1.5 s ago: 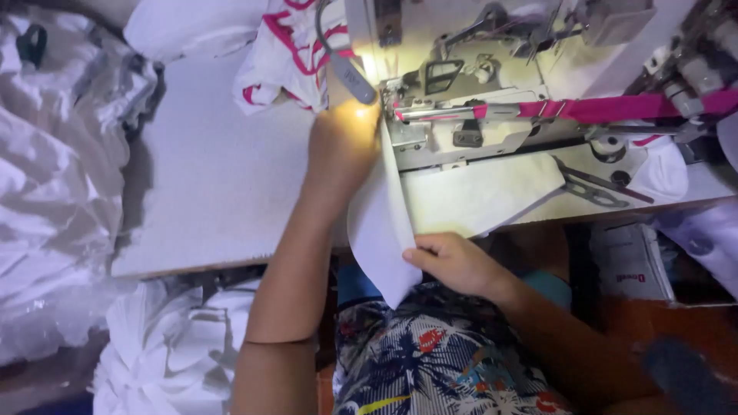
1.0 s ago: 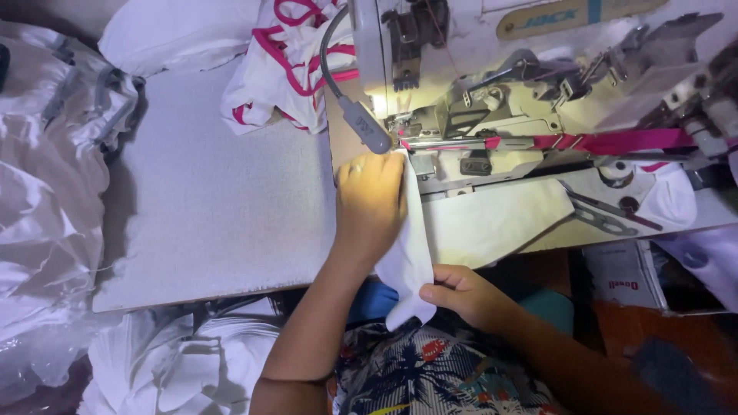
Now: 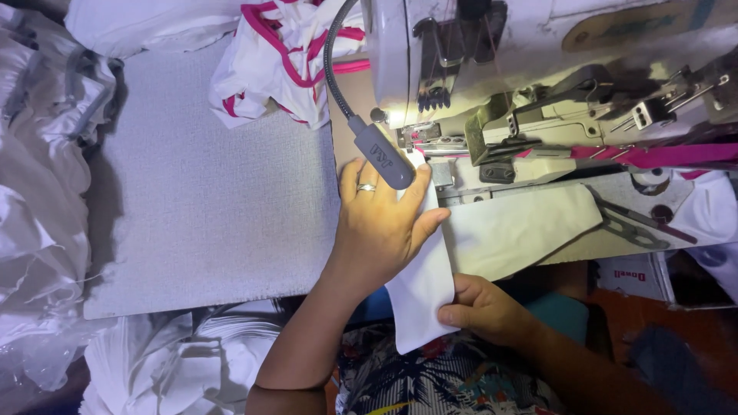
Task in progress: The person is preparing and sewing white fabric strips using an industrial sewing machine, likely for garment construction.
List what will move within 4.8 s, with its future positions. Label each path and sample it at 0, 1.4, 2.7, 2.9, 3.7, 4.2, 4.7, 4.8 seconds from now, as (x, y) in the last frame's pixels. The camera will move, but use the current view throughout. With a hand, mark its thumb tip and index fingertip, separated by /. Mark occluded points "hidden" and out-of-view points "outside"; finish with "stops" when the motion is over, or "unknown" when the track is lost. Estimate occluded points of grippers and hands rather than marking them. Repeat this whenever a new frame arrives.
white fabric piece: (422, 267) (427, 275) (413, 258) (409, 246) (390, 185) (374, 168) stops
left hand: (447, 210)/(424, 168) (446, 207)/(421, 165) (406, 189)/(409, 161) (402, 180)/(403, 158) (359, 107)/(379, 94) (394, 256)/(422, 215) (415, 238)/(426, 211) (418, 241)/(426, 214)
right hand: (441, 317)/(420, 302) (445, 328)/(424, 313) (434, 315)/(421, 313) (439, 310)/(425, 310) (413, 250)/(398, 230) (415, 264)/(415, 274) (439, 263)/(451, 238) (436, 262)/(437, 240)

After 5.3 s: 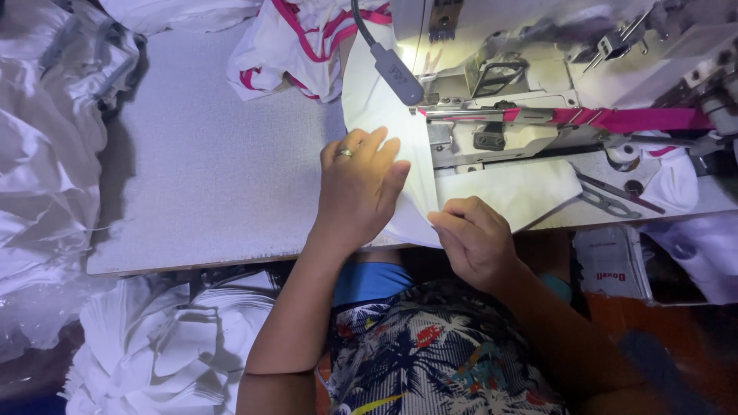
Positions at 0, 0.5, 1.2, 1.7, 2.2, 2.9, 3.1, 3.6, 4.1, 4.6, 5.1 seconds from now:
white fabric piece: (386, 118) (375, 77) (341, 33) (349, 58) stops
white fabric piece: (490, 188) (490, 188) (490, 188) (465, 200) (454, 194) (467, 187) (470, 189) stops
left hand: (405, 165)/(399, 148) (394, 116)/(390, 94) (367, 76)/(373, 41) (350, 84)/(345, 71) (352, 181)/(360, 183) (367, 198)/(383, 196) (381, 200)/(389, 193) (392, 201)/(392, 205) (388, 204)/(390, 209) (390, 205)/(392, 214) (363, 194)/(371, 188)
right hand: (438, 224)/(431, 217) (432, 156)/(426, 159) (403, 202)/(401, 197) (399, 196)/(397, 199) (403, 188)/(401, 190) (409, 186)/(408, 188) (401, 188)/(399, 193) (396, 191)/(392, 196) (400, 195)/(400, 203) (400, 196)/(397, 202) (414, 188)/(409, 186)

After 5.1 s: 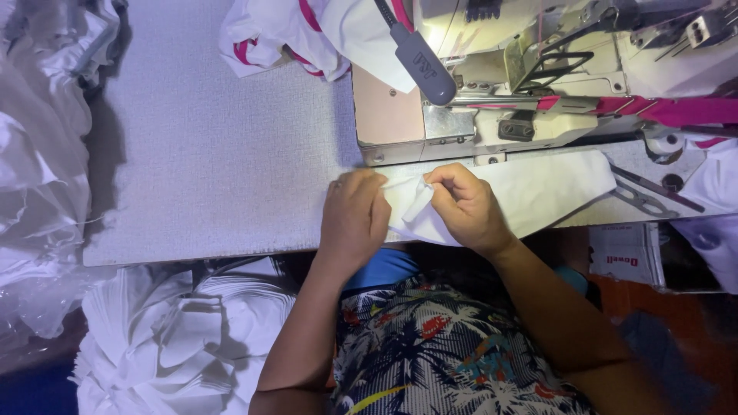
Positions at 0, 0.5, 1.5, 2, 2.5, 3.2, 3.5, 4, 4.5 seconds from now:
white fabric piece: (507, 194) (476, 201) outside (700, 197) (611, 254) (457, 197) (438, 187) (443, 211) (446, 211)
left hand: (377, 192)/(385, 183) (395, 186)/(402, 195) (481, 237)/(483, 213) (558, 241)/(520, 155) (400, 225)/(407, 218) (405, 104)/(390, 101) (419, 127)/(407, 123) (456, 136)/(444, 106) (469, 137)/(451, 100)
right hand: (434, 185)/(428, 184) (468, 197)/(469, 187) outside unknown

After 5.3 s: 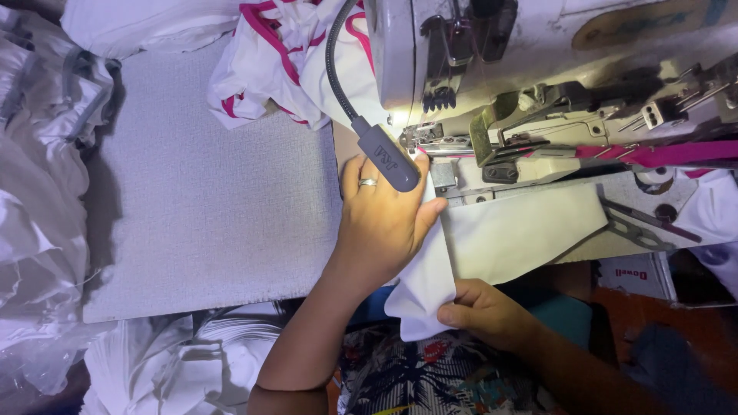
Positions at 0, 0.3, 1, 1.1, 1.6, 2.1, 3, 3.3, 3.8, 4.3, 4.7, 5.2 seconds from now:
white fabric piece: (429, 265) (423, 265) (419, 260) (419, 259) (398, 217) (380, 189) (376, 169) (380, 177) (379, 152) (353, 83) (347, 91) (347, 91)
white fabric piece: (505, 233) (505, 233) (505, 233) (505, 233) (505, 233) (505, 233) (505, 233) (505, 233) (505, 233) (505, 233) (496, 249) (498, 258)
left hand: (444, 200)/(423, 157) (450, 216)/(428, 168) (407, 193)/(414, 173) (396, 187)/(408, 172) (361, 134)/(382, 128) (335, 65)/(333, 74) (405, 237)/(424, 207) (404, 245)/(414, 209) (408, 181)/(386, 146) (380, 123)/(373, 101) (334, 141)/(330, 128) (389, 255)/(390, 247)
right hand: (442, 316)/(422, 310) (436, 318)/(417, 314) (436, 323)/(422, 316) (436, 321)/(424, 316) (420, 266)/(407, 258) (410, 232)/(398, 227) (435, 249)/(447, 227) (445, 263)/(435, 259) (435, 217)/(430, 221) (421, 232)/(426, 217) (405, 236)/(408, 231) (415, 242)/(414, 231)

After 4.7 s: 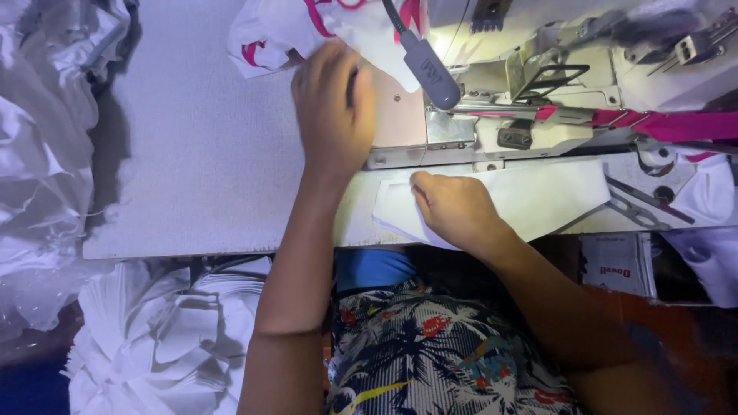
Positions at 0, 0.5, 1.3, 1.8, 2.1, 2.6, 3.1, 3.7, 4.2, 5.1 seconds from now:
white fabric piece: (507, 198) (510, 202) (377, 223) (442, 203) (446, 207) (451, 195) (448, 202) (438, 211) (425, 177) (422, 122)
left hand: (364, 78)/(361, 64) (401, 205)/(402, 198) (326, 119)/(333, 133) (437, 120)/(433, 115) (461, 138)/(446, 117) (472, 131)/(451, 96) (477, 153)/(456, 114) (466, 146)/(454, 110) (404, 102)/(421, 77) (401, 164)/(417, 139)
right hand: (417, 190)/(420, 186) (428, 193)/(427, 183) (416, 258)/(404, 251) (439, 255)/(424, 251) (437, 257)/(424, 254) (446, 253)/(428, 250) (442, 255)/(424, 248) (441, 254)/(428, 249) (441, 241)/(425, 240) (431, 192)/(425, 198)

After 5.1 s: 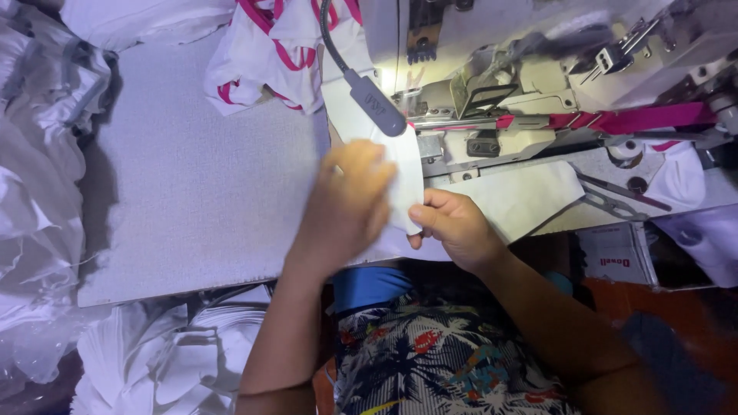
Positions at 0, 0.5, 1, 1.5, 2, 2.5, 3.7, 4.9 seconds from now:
white fabric piece: (386, 144) (369, 140) (376, 152) (366, 118) (350, 53) (347, 74) stops
white fabric piece: (502, 198) (502, 198) (502, 198) (502, 198) (502, 198) (488, 211) (491, 214) (465, 220)
left hand: (376, 184)/(387, 159) (406, 196)/(415, 171) (387, 189)/(380, 166) (389, 135)/(366, 109) (369, 86)/(353, 65) (327, 130)/(316, 122) (418, 233)/(424, 234) (385, 239)/(393, 231)
right hand: (408, 207)/(404, 214) (425, 214)/(433, 193) (432, 231)/(422, 227) (420, 173)/(415, 174) (406, 202)/(409, 198) (393, 224)/(396, 229) (407, 248)/(419, 225) (392, 236)/(385, 231)

